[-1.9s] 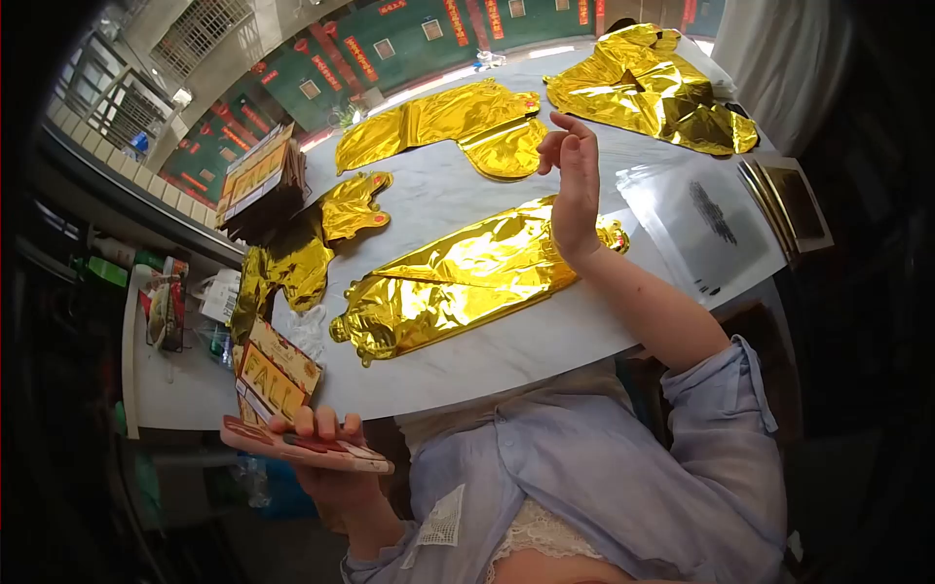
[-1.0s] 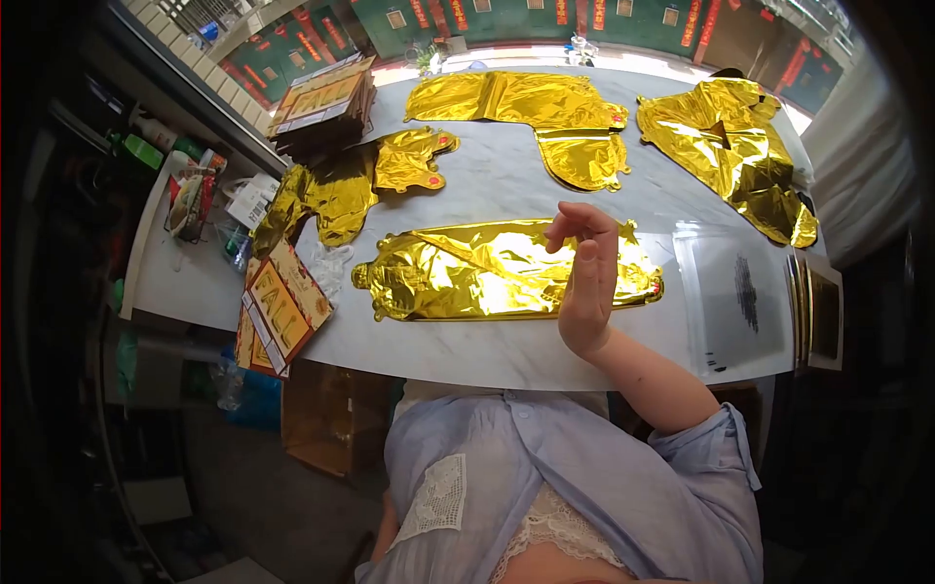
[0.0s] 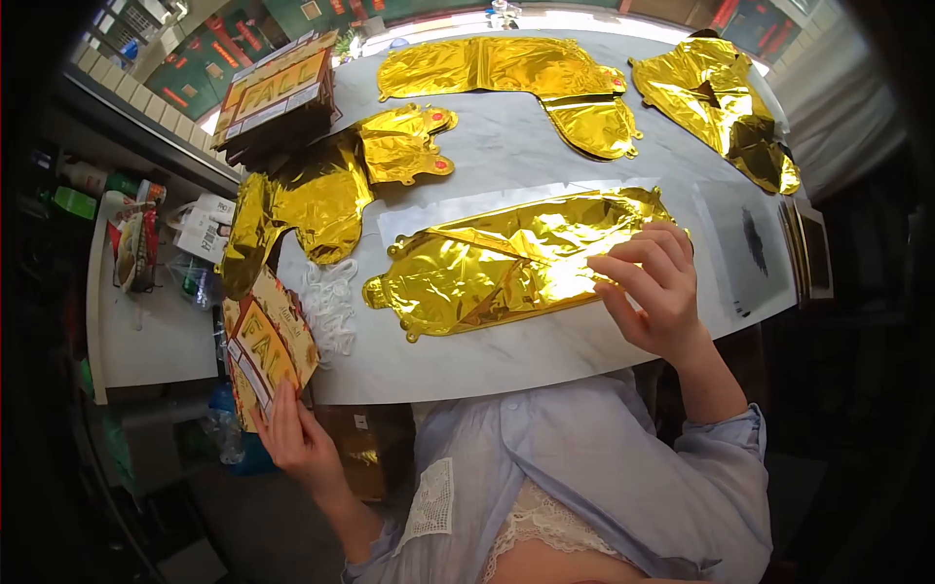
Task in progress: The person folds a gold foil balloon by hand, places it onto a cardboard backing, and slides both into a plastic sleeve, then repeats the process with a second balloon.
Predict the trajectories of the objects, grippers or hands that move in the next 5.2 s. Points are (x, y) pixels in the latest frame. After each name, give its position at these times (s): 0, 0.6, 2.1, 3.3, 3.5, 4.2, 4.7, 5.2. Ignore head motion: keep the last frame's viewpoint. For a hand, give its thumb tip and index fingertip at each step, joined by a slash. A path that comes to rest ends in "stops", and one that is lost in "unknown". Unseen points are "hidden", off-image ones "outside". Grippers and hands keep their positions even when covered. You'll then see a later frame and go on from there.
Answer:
gold foil balloon: (526, 263) (526, 263) (526, 263) (590, 252) (594, 250) (502, 269) (480, 269) (483, 274)
FALL printed cardboard backing: (270, 347) (512, 272) (523, 261) (516, 269) (515, 270) (521, 333) stops
left hand: (292, 405)/(286, 381) (508, 348)/(516, 334) (553, 299)/(550, 228) (548, 299)/(538, 222) (549, 300)/(537, 223) (534, 295)/(524, 223) (547, 305)/(532, 219) (540, 287)/(521, 212)
right hand: (595, 289)/(594, 268) (617, 278)/(615, 258) (610, 285)/(612, 268) (613, 213)/(618, 199) (615, 215)/(621, 203) (434, 154)/(453, 172) (519, 316)/(540, 216) (543, 251)/(531, 216)

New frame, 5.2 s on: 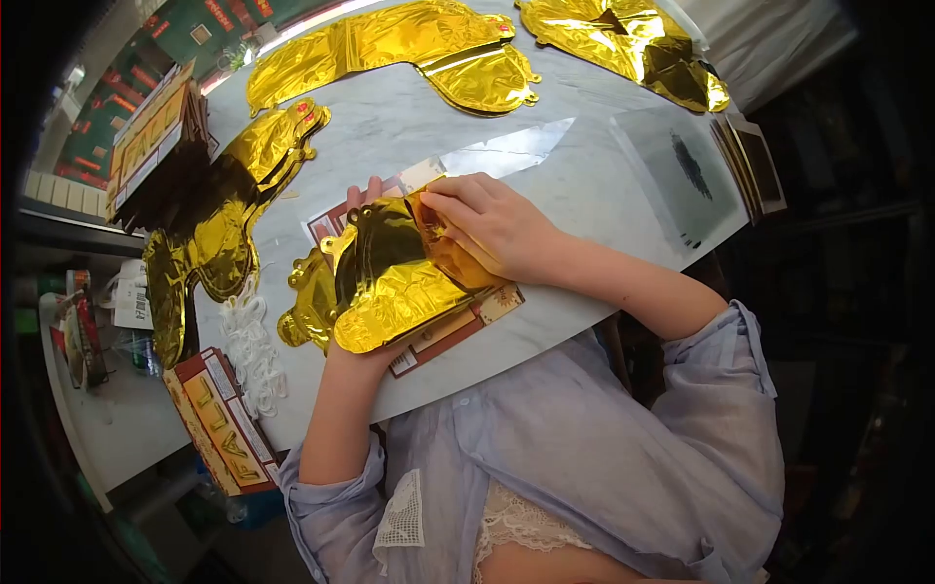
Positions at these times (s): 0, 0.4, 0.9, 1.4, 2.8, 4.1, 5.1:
gold foil balloon: (397, 270) (396, 276) (391, 270) hidden (347, 289) (339, 301) (335, 300)
FALL printed cardboard backing: (446, 330) (446, 330) (450, 324) (450, 322) (462, 244) (429, 258) (431, 259)
left hand: (453, 276)/(412, 198) (434, 337)/(406, 288) (441, 334)/(410, 288) (466, 364)/(418, 311) (454, 351)/(432, 292) (363, 383)/(284, 336) (350, 329)/(309, 293)
right hand: (449, 234)/(425, 200) (451, 239)/(427, 200) (433, 264)/(419, 190) unknown

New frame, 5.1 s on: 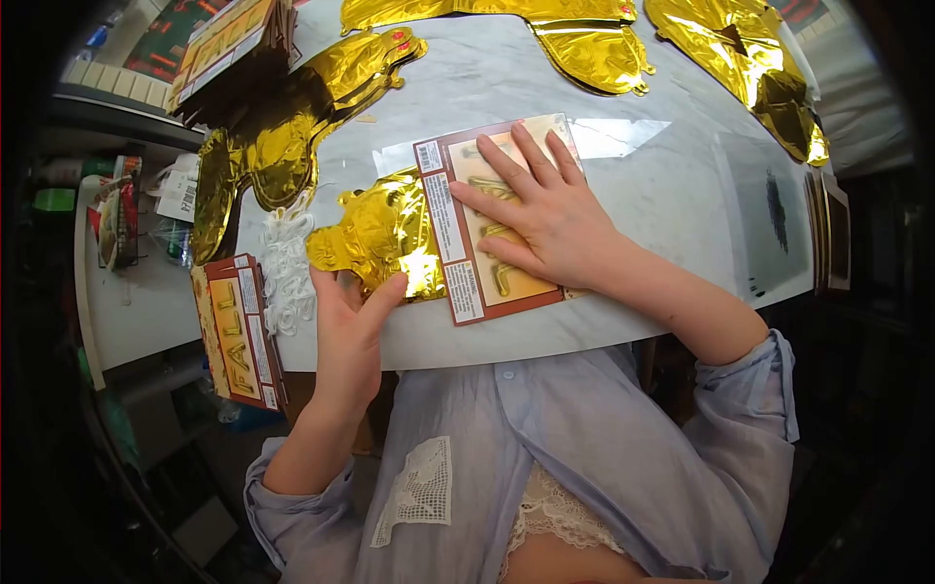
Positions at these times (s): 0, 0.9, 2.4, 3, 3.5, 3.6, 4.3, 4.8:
gold foil balloon: (387, 238) (381, 239) (485, 220) (492, 217) (497, 219) (500, 222) (515, 244) (526, 317)
FALL printed cardboard backing: (500, 222) (494, 217) (521, 274) (523, 276) (531, 261) (559, 266) (654, 241) (654, 241)
left hand: (395, 272)/(361, 223) (401, 268)/(390, 256) (472, 232)/(441, 162) (478, 231)/(454, 160) (479, 230)/(455, 162) unknown
right hand: (483, 244)/(455, 189) (474, 246)/(444, 188) (520, 219)/(501, 150) (523, 222)/(502, 149) (544, 251)/(532, 183) (574, 272)/(566, 204) (514, 377)/(502, 285) (569, 354)/(551, 327)

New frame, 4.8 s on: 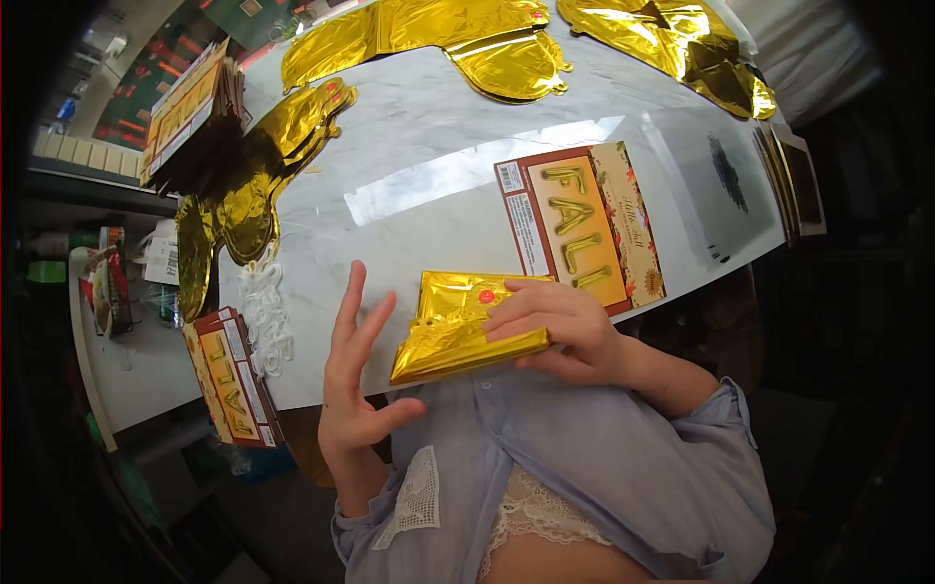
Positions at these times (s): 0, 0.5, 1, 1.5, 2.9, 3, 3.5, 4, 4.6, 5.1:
gold foil balloon: (467, 324) (465, 309) (658, 251) (749, 221) (652, 206) (650, 207) (646, 216) (638, 221) (517, 260) (497, 260)
FALL printed cardboard backing: (581, 234) (581, 234) (568, 230) (493, 244) (428, 283) stops
small white ribbon bundle: hidden hidden hidden hidden (240, 369) (236, 377) (333, 320) (402, 308) hidden hidden
left hand: (418, 380)/(389, 294) (399, 309)/(406, 285) (552, 336)/(554, 265) (431, 327)/(409, 310) (222, 376)/(216, 370) (212, 385)/(208, 379) (317, 334)/(313, 324) (365, 315)/(374, 300) (384, 311)/(394, 265) (495, 296)/(445, 235)
right hand: (514, 351)/(492, 329) (544, 257)/(517, 250) (716, 246)/(708, 217) (790, 247)/(787, 224) (712, 211)/(705, 184) (711, 212)/(704, 184) (707, 219)/(700, 190) (702, 221)/(693, 192) (568, 199)/(546, 193) (519, 213)/(514, 206)

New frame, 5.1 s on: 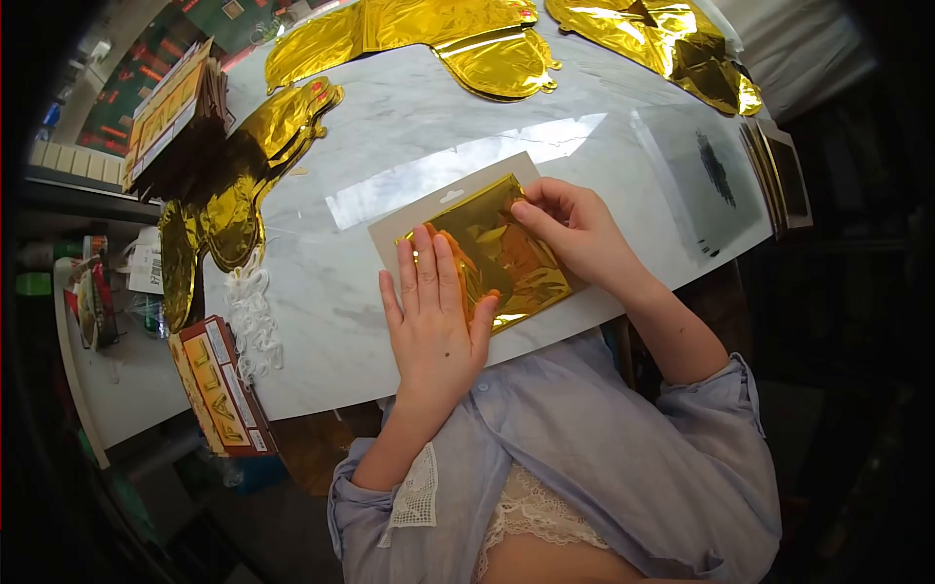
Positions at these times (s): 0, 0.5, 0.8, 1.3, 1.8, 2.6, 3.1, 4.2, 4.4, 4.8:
gold foil balloon: (489, 260) (493, 259) (496, 258) (491, 254) (489, 255) (486, 296) (483, 296) (492, 352) (506, 360) (486, 350)
FALL printed cardboard backing: (438, 209) (438, 209) (438, 209) (438, 209) (445, 204) (447, 241) (468, 288) (492, 350) (507, 354) (488, 341)
clear plastic sleeve: (703, 178) (703, 178) (703, 178) (703, 178) (703, 178) (703, 178) (704, 176) (536, 190) (532, 196) (535, 209)
left hand: (488, 296)/(436, 235) (492, 292)/(455, 216) (502, 284)/(459, 215) (505, 280)/(461, 214) (504, 285)/(462, 217) (504, 352)/(481, 273) (492, 356)/(477, 273) (492, 382)/(500, 332) (495, 402)/(524, 350) (466, 388)/(507, 337)
right hand: (511, 212)/(505, 205) (513, 197)/(513, 191) (511, 181)/(525, 193) (510, 198)/(526, 185) (499, 256)/(495, 184) (513, 289)/(515, 223) (693, 202)/(703, 185) (524, 250)/(507, 224) (529, 252)/(508, 225) (535, 255)/(504, 228)

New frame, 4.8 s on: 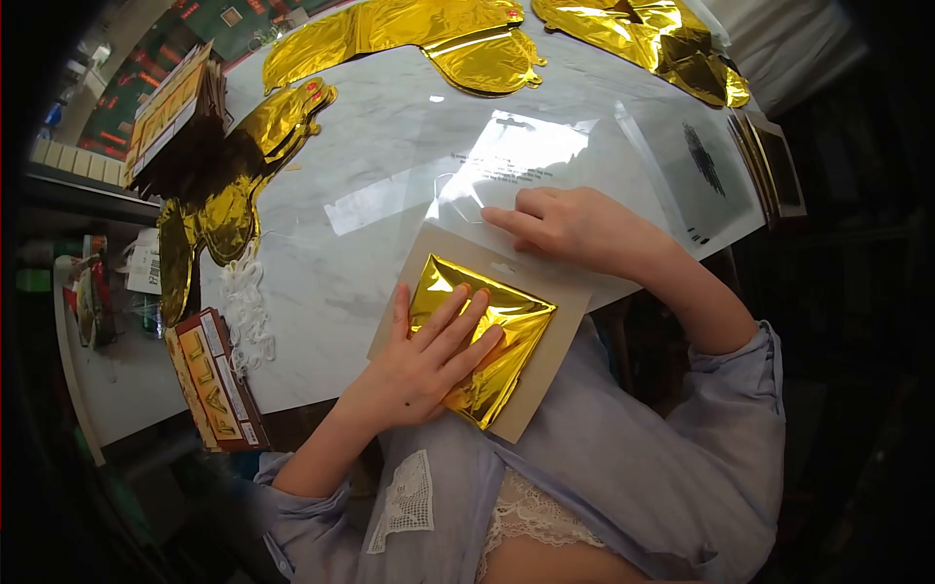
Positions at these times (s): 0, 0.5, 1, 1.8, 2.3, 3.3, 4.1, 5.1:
gold foil balloon: (475, 339) (462, 324) (469, 322) (501, 315) (483, 295) (508, 254) (502, 259) (496, 256)
FALL printed cardboard backing: (479, 333) (461, 321) (465, 319) (489, 306) (483, 291) (507, 246) (501, 250) (496, 248)
clear plastic sleeve: (511, 182) (495, 184) (492, 192) (525, 208) (517, 208) (511, 231) (503, 242) (497, 240)
left hand: (456, 378)/(495, 324) (455, 363)/(481, 309) (463, 355)/(490, 308) (484, 347)/(525, 292) (464, 371)/(485, 349) (494, 328)/(500, 314) (485, 334)/(495, 323) (482, 330)/(496, 318)
right hand: (521, 242)/(490, 216) (551, 268)/(549, 261) (538, 282)/(537, 271) (499, 289)/(453, 246) (502, 277)/(456, 238) (501, 184)/(489, 151) (499, 168)/(508, 179) (514, 176)/(513, 168)

